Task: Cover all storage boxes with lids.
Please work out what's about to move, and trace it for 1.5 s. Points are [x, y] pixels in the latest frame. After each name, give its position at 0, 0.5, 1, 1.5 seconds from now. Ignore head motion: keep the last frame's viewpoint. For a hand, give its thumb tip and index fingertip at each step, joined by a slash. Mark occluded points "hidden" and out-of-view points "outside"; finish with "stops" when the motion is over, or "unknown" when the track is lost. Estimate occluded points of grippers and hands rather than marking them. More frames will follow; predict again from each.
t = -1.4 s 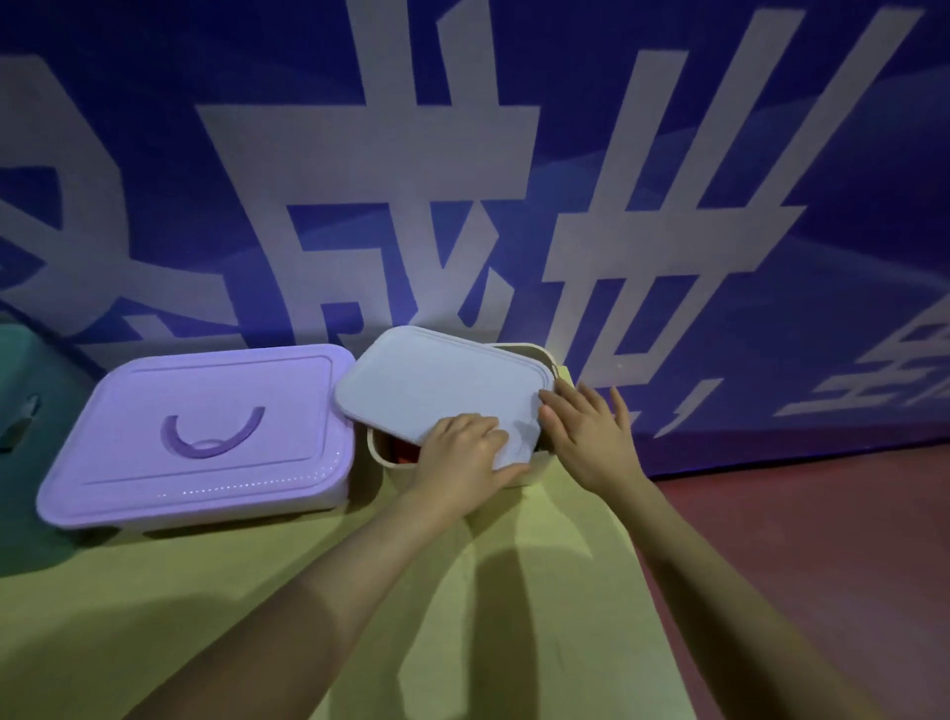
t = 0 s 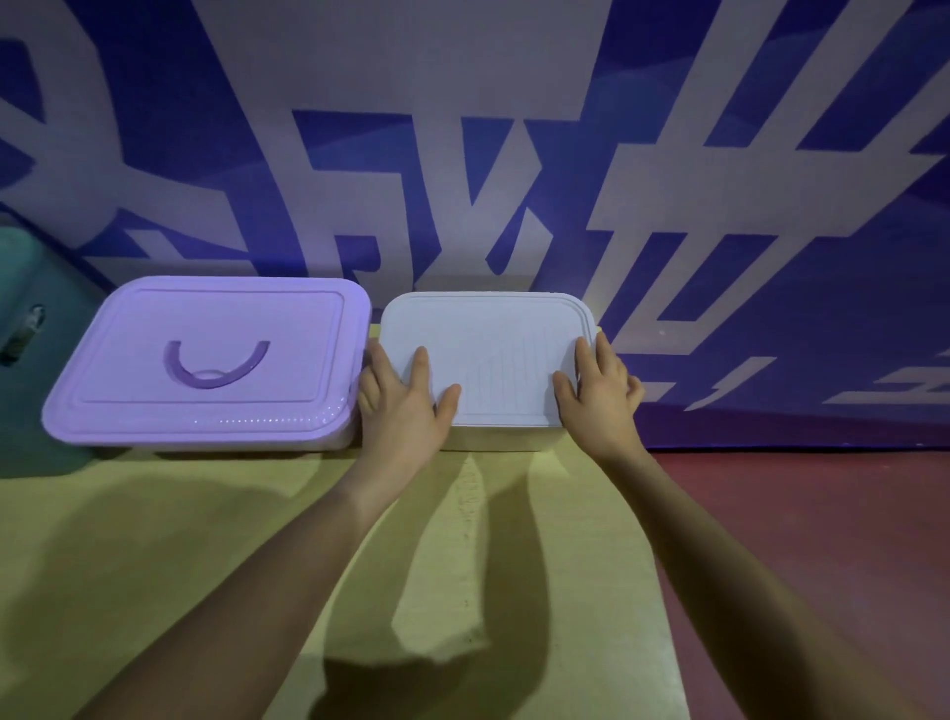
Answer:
left hand: [451, 383]/[417, 343] [455, 384]/[430, 336] [474, 354]/[449, 302] [476, 354]/[449, 303]
right hand: [561, 370]/[578, 338] [559, 369]/[580, 331] [532, 350]/[558, 305] [530, 344]/[555, 307]

